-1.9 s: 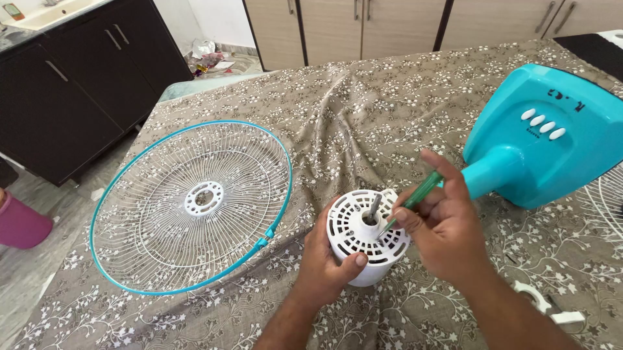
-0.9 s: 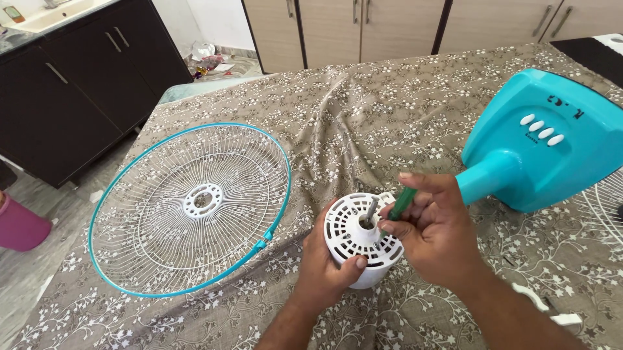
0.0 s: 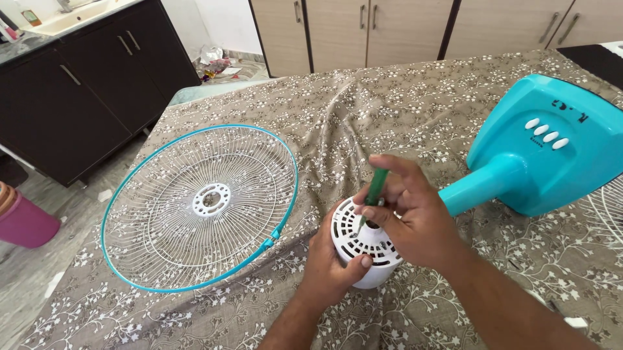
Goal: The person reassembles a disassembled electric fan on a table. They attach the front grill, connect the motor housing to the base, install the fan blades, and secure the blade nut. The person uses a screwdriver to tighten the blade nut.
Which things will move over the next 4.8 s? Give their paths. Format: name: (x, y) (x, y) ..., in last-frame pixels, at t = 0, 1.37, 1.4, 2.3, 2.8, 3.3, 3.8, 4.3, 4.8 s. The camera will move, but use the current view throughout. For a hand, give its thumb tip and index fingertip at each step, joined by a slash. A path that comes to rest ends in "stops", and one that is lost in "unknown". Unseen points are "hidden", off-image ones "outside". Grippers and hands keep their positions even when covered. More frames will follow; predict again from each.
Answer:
green screwdriver: (372, 197) (357, 204) (357, 204) (419, 248) (342, 289) (260, 280) stops
turquoise fan body with white motor: (484, 186) (480, 189) (480, 188) (477, 180) (477, 180) (477, 180) (476, 181) (472, 171) (472, 170)
left hand: (371, 255)/(354, 202) (373, 261)/(357, 206) (374, 261)/(357, 206) (348, 276)/(346, 275) (335, 304)/(331, 296) (282, 293)/(261, 272) (391, 271)/(342, 210) (374, 225)/(344, 170) (352, 231)/(303, 193)
right hand: (366, 211)/(374, 159) (347, 217)/(356, 177) (346, 218)/(356, 178) (413, 263)/(432, 214) (425, 253)/(425, 254) (476, 199)/(462, 205) (474, 182)/(463, 187) (474, 169)/(462, 175) (470, 179)/(458, 184)

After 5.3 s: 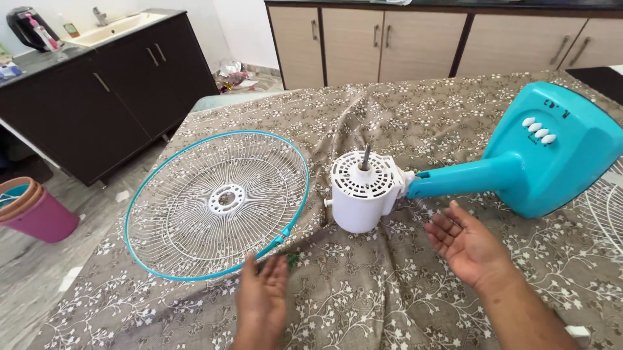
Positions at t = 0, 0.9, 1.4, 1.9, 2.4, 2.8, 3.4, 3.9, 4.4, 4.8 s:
white wire fan grill with turquoise rim: (226, 199) (218, 200) (209, 158) (318, 111) (355, 168) stops
left hand: (251, 257)/(259, 261) (215, 261)/(207, 269) (187, 260)/(177, 260) (222, 245)/(216, 218) (260, 238)/(251, 219) (256, 229)/(244, 217) (239, 224)/(237, 223) (259, 216)/(246, 207) (263, 234)/(255, 233) (283, 228)/(275, 224)
right hand: (455, 205)/(447, 213) (412, 233)/(407, 238) (402, 238)/(397, 242) (582, 188)/(470, 157) (487, 209)/(465, 184) (508, 201)/(467, 183) (511, 179)/(481, 175) (494, 195)/(511, 175) (517, 311)/(530, 276) (527, 322)/(527, 288)

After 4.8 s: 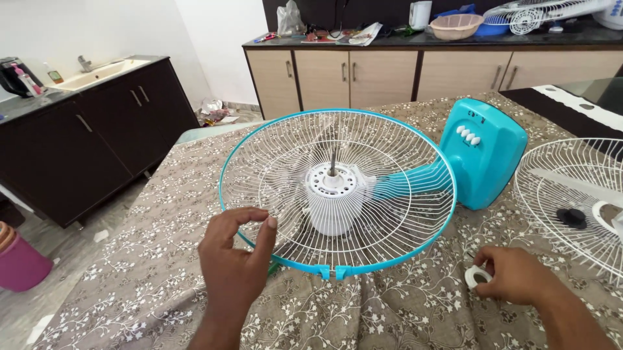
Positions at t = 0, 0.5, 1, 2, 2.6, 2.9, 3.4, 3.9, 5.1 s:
white plastic ring nut: (478, 279) (440, 155) (367, 161) (359, 173) (346, 154) (327, 157) (326, 171) stops
left hand: (272, 219)/(265, 218) (310, 203)/(298, 174) (276, 175)/(257, 140) (279, 172)/(269, 138) (317, 217)/(319, 180) (315, 216)/(316, 178) (314, 217)/(312, 171) stops
right hand: (482, 294)/(481, 267) (444, 177)/(444, 150) (370, 179)/(371, 156) (361, 193)/(359, 169) (347, 172)/(350, 149) (327, 170)/(331, 146) (327, 186)/(331, 168) (333, 193)/(336, 158) (343, 200)/(342, 169)

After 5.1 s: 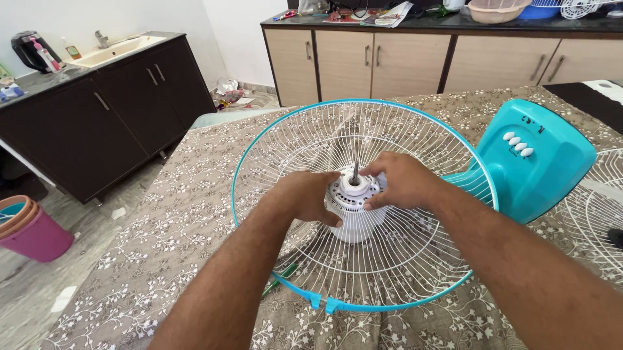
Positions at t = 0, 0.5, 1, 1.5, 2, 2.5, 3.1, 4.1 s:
right hand: (369, 211)/(370, 175) (369, 211)/(368, 172) (369, 209)/(370, 194) (370, 210)/(372, 192) (369, 209)/(364, 173) (369, 208)/(368, 177) (368, 210)/(367, 181) (367, 209)/(362, 167)

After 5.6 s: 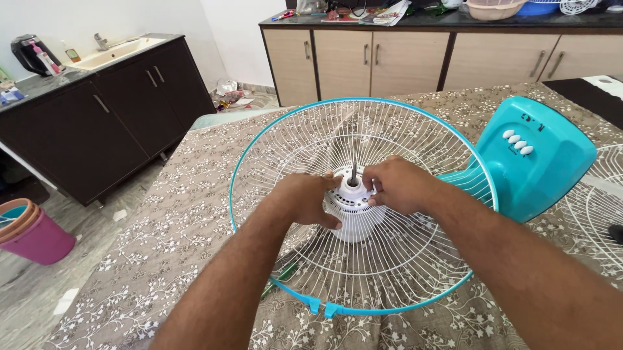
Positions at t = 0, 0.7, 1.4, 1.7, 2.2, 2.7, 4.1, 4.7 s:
right hand: (369, 208)/(371, 190) (370, 207)/(370, 181) (371, 211)/(354, 175) (373, 209)/(351, 175) (353, 209)/(371, 183) (352, 203)/(349, 167) (340, 209)/(371, 186) (355, 207)/(350, 177)

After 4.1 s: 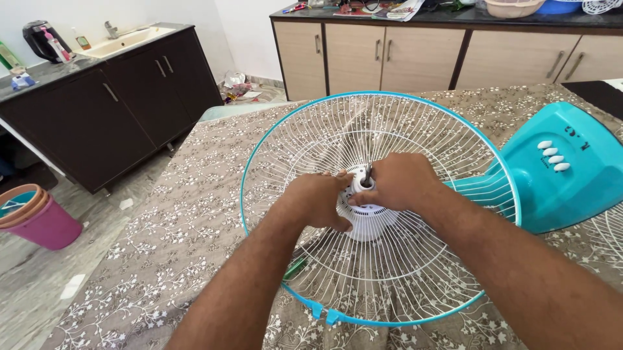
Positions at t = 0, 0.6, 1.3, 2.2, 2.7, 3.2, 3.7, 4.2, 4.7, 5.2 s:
left hand: (344, 233)/(348, 175) (345, 236)/(342, 183) (345, 235)/(345, 181) (345, 235)/(343, 180) (345, 237)/(346, 181) (343, 237)/(347, 161) (343, 238)/(347, 157) (342, 237)/(347, 157) stops
right hand: (351, 208)/(384, 185) (367, 206)/(362, 176) (363, 204)/(362, 177) (363, 203)/(374, 177) (372, 209)/(380, 181) (365, 207)/(375, 185) (365, 208)/(376, 186) (355, 206)/(380, 193) (367, 206)/(354, 175) (359, 207)/(358, 176)

